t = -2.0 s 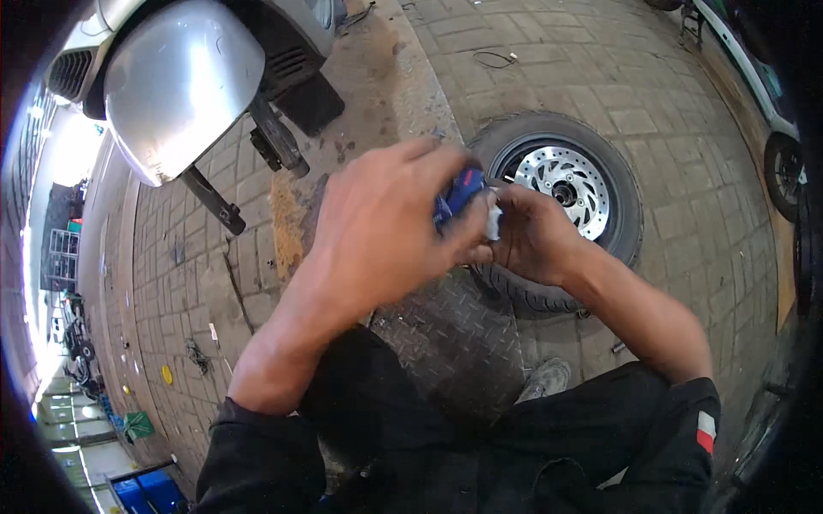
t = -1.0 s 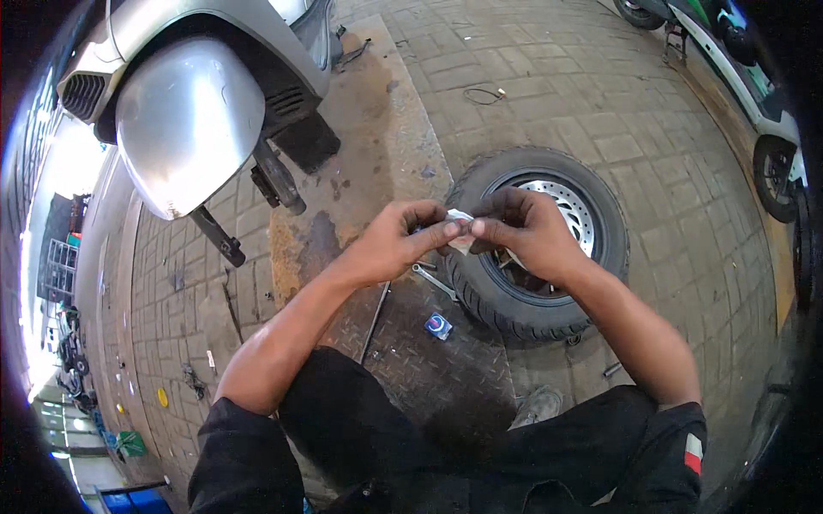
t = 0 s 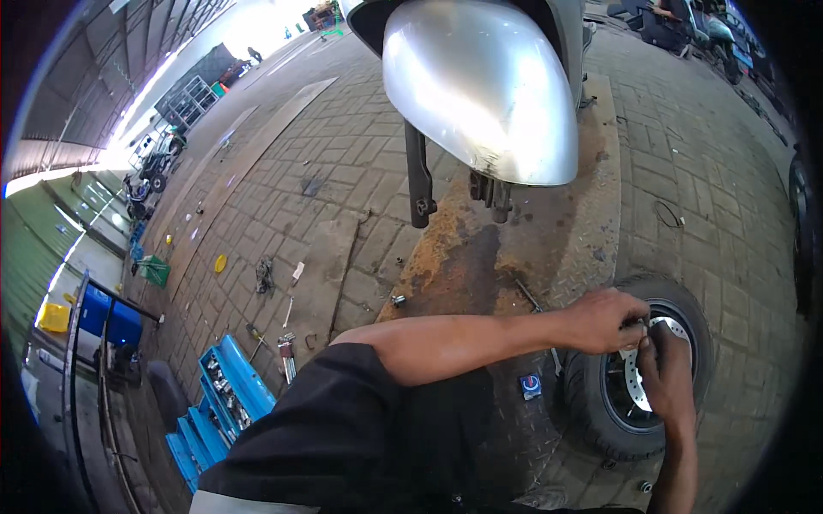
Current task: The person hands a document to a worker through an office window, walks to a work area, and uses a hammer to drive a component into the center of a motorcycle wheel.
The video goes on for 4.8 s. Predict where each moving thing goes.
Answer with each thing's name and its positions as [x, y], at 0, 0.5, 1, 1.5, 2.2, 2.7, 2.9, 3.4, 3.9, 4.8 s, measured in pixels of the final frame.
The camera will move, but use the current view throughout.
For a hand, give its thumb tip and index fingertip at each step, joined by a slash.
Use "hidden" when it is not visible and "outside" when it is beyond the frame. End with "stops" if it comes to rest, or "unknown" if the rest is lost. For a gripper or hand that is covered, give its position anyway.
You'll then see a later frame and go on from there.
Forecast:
blue bearing box with red logo: [538, 334] [538, 334] [538, 334] [521, 409] [540, 433] stops
clear plastic wrapper: [639, 328] [583, 388] [563, 450] stops
red-sealed wheel bearing: [620, 298] [611, 282] [627, 326] [662, 362] [656, 358] [660, 367] stops
large chrome socket: hidden hidden hidden hidden hidden [648, 488] [648, 488] [676, 451] [660, 357] [660, 359]
green-handled ball-peen hammer: hidden hidden hidden hidden hidden outside outside outside outside [665, 455]
left hand: [641, 339]/[638, 323] [617, 270]/[611, 288] [630, 308]/[625, 316] [516, 420]/[531, 406] [523, 444]/[545, 440] [586, 489]/[604, 490] [608, 492]/[635, 486] [661, 459]/[676, 440] [645, 364]/[667, 342] [643, 364]/[662, 340]
right hand: [647, 343]/[646, 337] [591, 404]/[601, 391] [628, 330]/[628, 322] [659, 361]/[668, 358] [647, 367]/[648, 359] outside outside outside outside [639, 479]/[638, 473]

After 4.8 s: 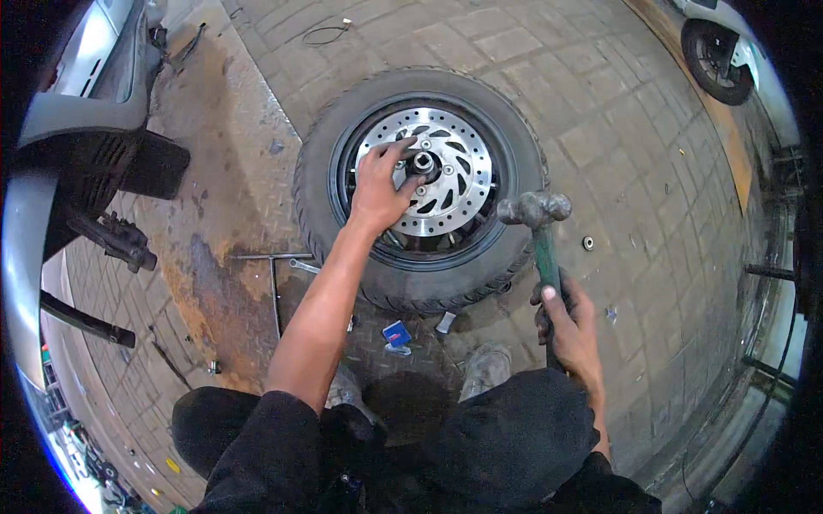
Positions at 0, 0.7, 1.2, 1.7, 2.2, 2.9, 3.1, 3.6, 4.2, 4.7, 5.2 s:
large chrome socket: [423, 162] [420, 163] [423, 162] [421, 161] [423, 162] [425, 172] [413, 152] [422, 163] [425, 164] [421, 162] [408, 149]
green-handled ball-peen hammer: [544, 251] [575, 73] [543, 176] [584, 210] [564, 210] [468, 170] [518, 155] [567, 195] [519, 169] [517, 123] [576, 182]
left hand: [417, 181]/[410, 141] [429, 182]/[388, 125] [426, 190]/[384, 117] [420, 182]/[386, 121] [421, 181]/[388, 122] [427, 184]/[386, 125] [425, 172]/[378, 123] [433, 180]/[386, 122] [439, 179]/[397, 122] [430, 180]/[387, 124] [429, 166]/[366, 126]
right hand: [547, 290]/[543, 277] [568, 137]/[563, 108] [554, 216]/[559, 199] [584, 246]/[577, 240] [563, 247]/[563, 243] [483, 195]/[495, 182] [532, 184]/[541, 179] [580, 221]/[564, 220] [546, 196]/[538, 203] [517, 175]/[535, 176] [593, 211]/[567, 215]

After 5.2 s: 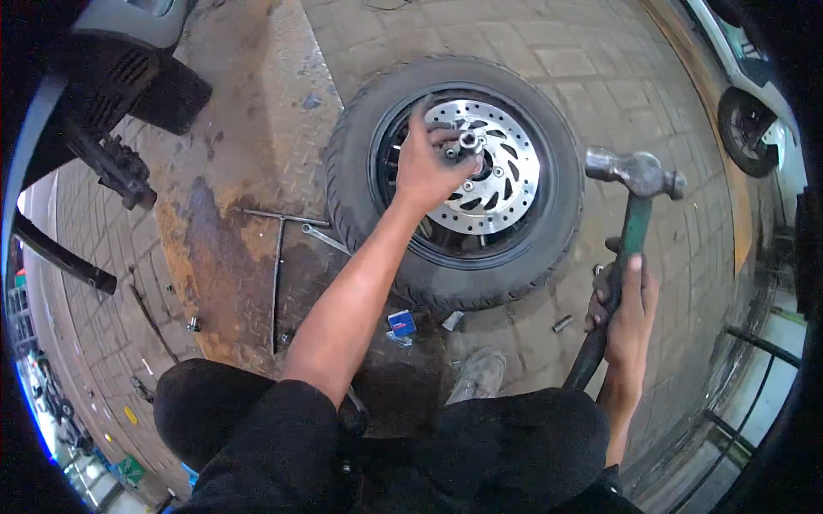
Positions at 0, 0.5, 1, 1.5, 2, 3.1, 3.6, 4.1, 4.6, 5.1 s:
large chrome socket: [468, 141] [481, 161] [482, 160] [477, 160] [477, 161] [479, 163] [476, 160] [475, 162] [478, 164] [473, 151]
green-handled ball-peen hammer: [635, 225] [623, 233] [652, 171] [566, 221] [609, 240] [554, 200] [612, 254] [593, 225] [536, 184] [628, 263]
left hand: [481, 163]/[424, 106] [480, 179]/[448, 109] [479, 182]/[454, 112] [477, 178]/[443, 107] [475, 178]/[443, 108] [471, 182]/[440, 111] [469, 176]/[443, 108] [470, 177]/[448, 109] [480, 179]/[450, 107] [472, 172]/[469, 142]
right hand: [635, 252]/[606, 248] [624, 260]/[598, 258] [646, 209]/[626, 203] [564, 247]/[569, 235] [607, 264]/[590, 270] [557, 216]/[566, 213] [607, 283]/[591, 280] [595, 253]/[583, 253] [541, 212]/[560, 207] [625, 290]/[602, 295]

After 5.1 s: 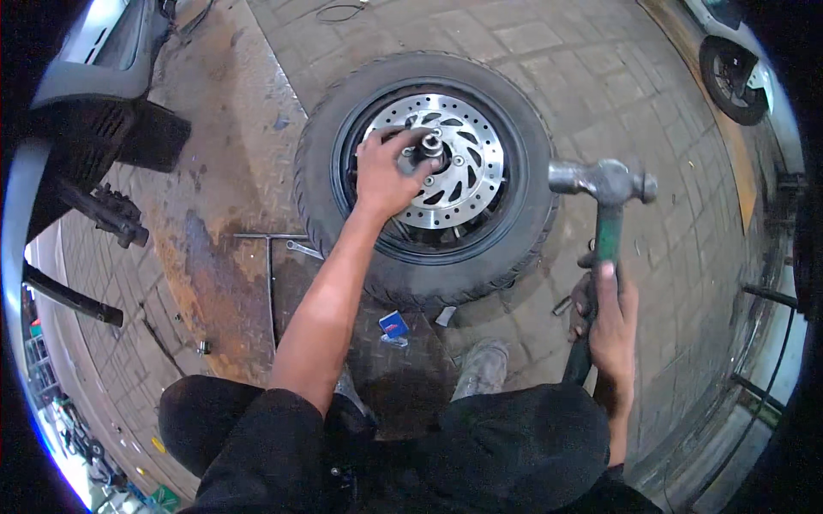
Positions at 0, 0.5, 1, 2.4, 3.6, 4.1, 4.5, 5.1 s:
green-handled ball-peen hammer: [607, 231] [586, 248] [589, 247] [481, 169] [616, 236] [575, 210] [513, 165] [699, 219]
left hand: [435, 165]/[427, 135] [437, 167]/[429, 142] [431, 170]/[431, 143] [436, 174]/[410, 116] [431, 172]/[432, 140] [433, 174]/[430, 144] [434, 173]/[429, 137] [447, 168]/[415, 106]
right hand: [606, 261]/[584, 269] [582, 276]/[569, 282] [585, 274]/[571, 280] [486, 197]/[510, 189] [615, 258]/[593, 267] [574, 236]/[561, 245] [517, 193]/[530, 194] [687, 167]/[696, 150]

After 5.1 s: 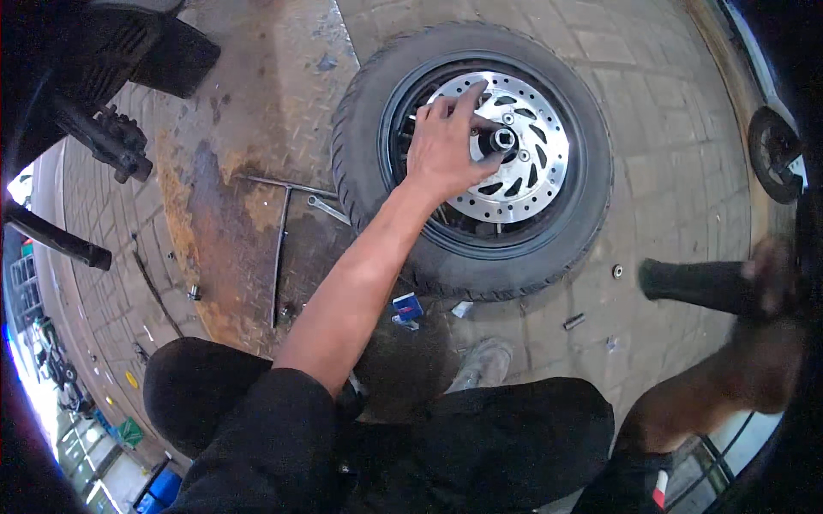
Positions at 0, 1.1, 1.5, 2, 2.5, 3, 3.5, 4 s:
large chrome socket: [503, 140] [490, 140] [489, 140] [490, 140] [491, 141] [486, 139] [474, 119] [433, 96]
green-handled ball-peen hammer: [727, 285] [605, 322] [598, 284] [618, 210] [602, 207] [687, 292] [664, 269] [578, 359]
left hand: [497, 159]/[481, 86] [483, 160]/[483, 100] [478, 159]/[477, 99] [478, 157]/[477, 98] [481, 155]/[478, 97] [474, 156]/[468, 94] [480, 134]/[441, 83] [434, 108]/[419, 77]
right hand: [730, 237]/[741, 224] [596, 339]/[580, 341] [587, 307]/[573, 307] [596, 242]/[601, 230] [583, 234]/[584, 231] [713, 246]/[684, 200] [638, 282]/[622, 286] [563, 373]/[555, 373]

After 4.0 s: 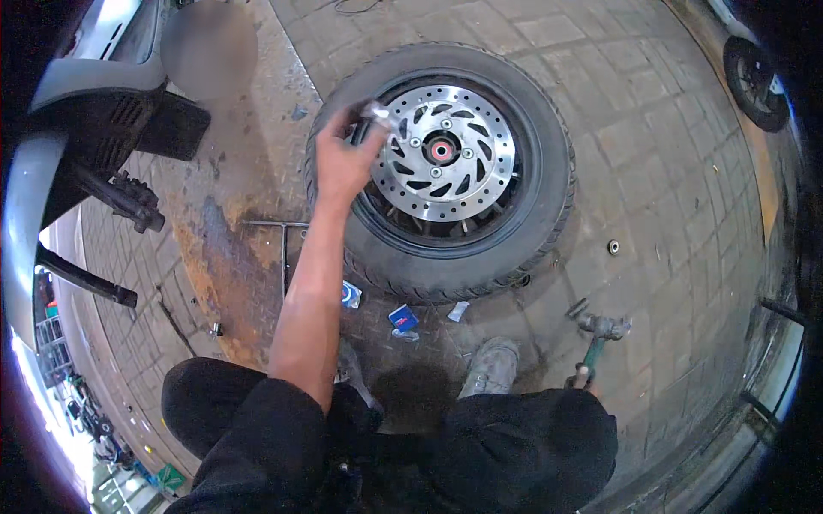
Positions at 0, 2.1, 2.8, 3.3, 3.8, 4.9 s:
blue bearing box with red logo: [403, 317] [403, 317] [403, 317] [403, 317] [424, 296] [469, 175]
large chrome socket: [378, 117] hidden [370, 159] [367, 226] [376, 234] [376, 234]
green-handled ball-peen hammer: [594, 351] [544, 366] stops
motorcycle wheel with brake disc: [441, 168] [542, 184] [534, 189] [546, 203] stops
left hand: [385, 127]/[369, 103] [399, 122]/[413, 130] [357, 133]/[363, 147] [378, 233]/[367, 211] [446, 206]/[427, 198] [490, 107]/[492, 137]
right hand: [581, 369]/[575, 370] [643, 241]/[633, 230] [612, 291]/[630, 283] [448, 339]/[454, 317] [426, 323]/[440, 278] [511, 184]/[542, 99]

